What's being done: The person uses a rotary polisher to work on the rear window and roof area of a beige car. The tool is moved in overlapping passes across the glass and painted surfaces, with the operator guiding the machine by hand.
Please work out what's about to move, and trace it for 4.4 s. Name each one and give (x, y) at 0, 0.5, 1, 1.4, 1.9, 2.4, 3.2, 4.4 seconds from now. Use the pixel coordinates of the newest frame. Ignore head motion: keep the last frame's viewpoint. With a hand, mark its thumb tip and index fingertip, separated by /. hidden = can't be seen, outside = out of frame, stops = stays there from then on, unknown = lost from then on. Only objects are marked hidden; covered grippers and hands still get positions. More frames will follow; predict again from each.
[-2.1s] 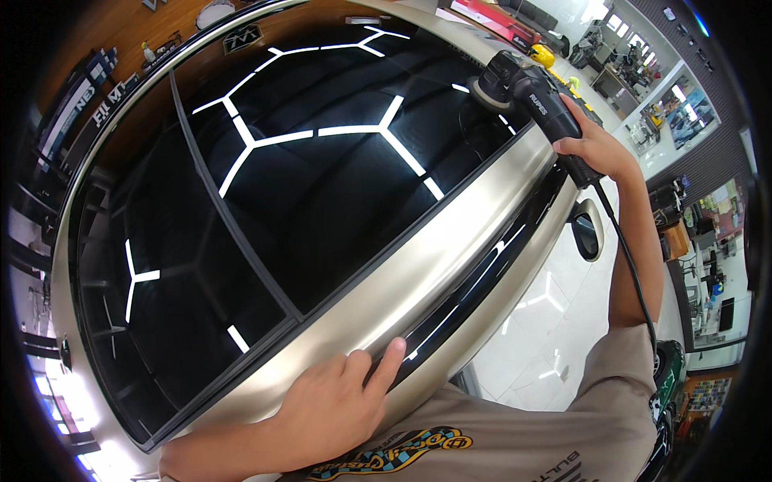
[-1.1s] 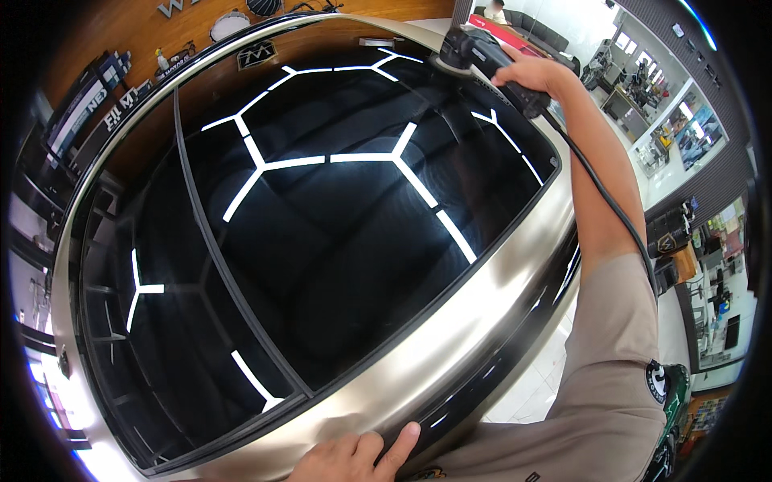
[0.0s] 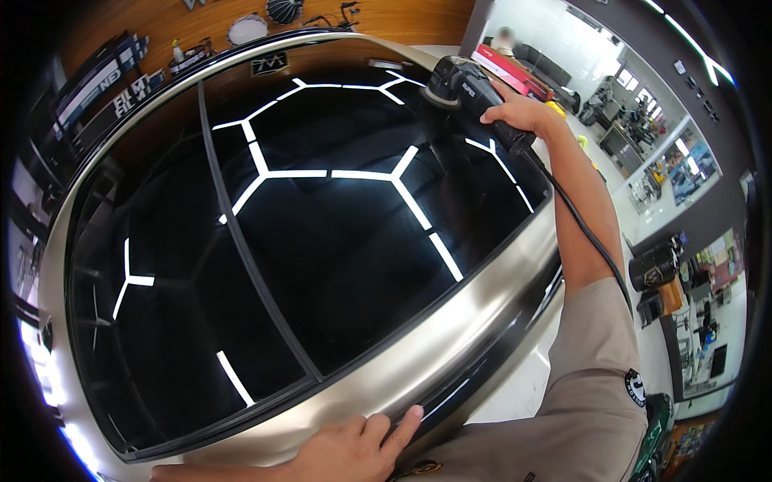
black corded rotary polisher: (478, 96) (540, 181) (513, 162) (471, 124) (525, 216) (434, 112) (400, 130) (307, 137)
left hand: (387, 453)/(414, 409) (388, 447)/(412, 403) (387, 446)/(416, 406) (388, 443)/(414, 402) (386, 445)/(417, 401) (396, 440)/(422, 401) (403, 438)/(427, 395) (257, 88)/(265, 80)
right hand: (483, 118)/(489, 84) (555, 232)/(563, 168) (534, 210)/(540, 147) (494, 167)/(497, 111) (548, 284)/(558, 203) (455, 146)/(456, 87) (437, 181)/(428, 102) (334, 180)/(314, 95)

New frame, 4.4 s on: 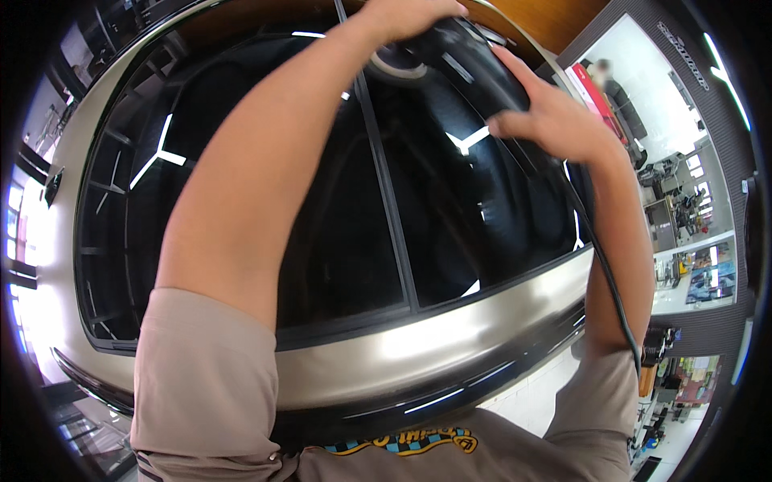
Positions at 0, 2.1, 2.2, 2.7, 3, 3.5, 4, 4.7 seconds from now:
black corded rotary polisher: (470, 77) (557, 227) (510, 224) (613, 188) (596, 166) (489, 114) (599, 142) (520, 208)
left hand: (436, 11)/(440, 8) (208, 243)/(215, 209) (191, 240)/(193, 215) (193, 237)/(193, 207) (202, 228)/(201, 197) (188, 243)/(186, 223) (210, 238)/(204, 215) (497, 117)/(486, 130)
right hand: (496, 125)/(496, 47) (564, 304)/(589, 221) (531, 305)/(546, 212) (611, 228)/(631, 184) (597, 211)/(617, 162) (509, 182)/(517, 100) (593, 165)/(608, 131) (539, 307)/(560, 217)

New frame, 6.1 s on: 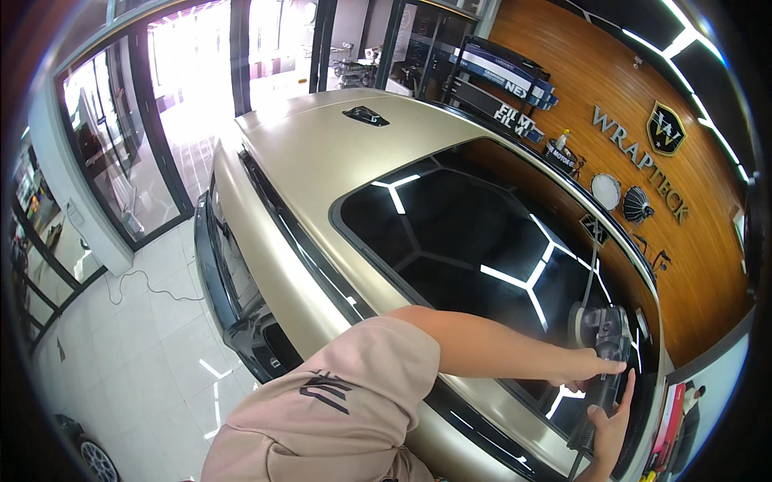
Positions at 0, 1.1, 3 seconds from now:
black corded rotary polisher: (603, 368) (398, 202) hidden
left hand: (623, 363)/(608, 377) (388, 146)/(424, 170) unknown
right hand: (593, 410)/(631, 368) (434, 380)/(445, 395) (306, 404)/(318, 395)

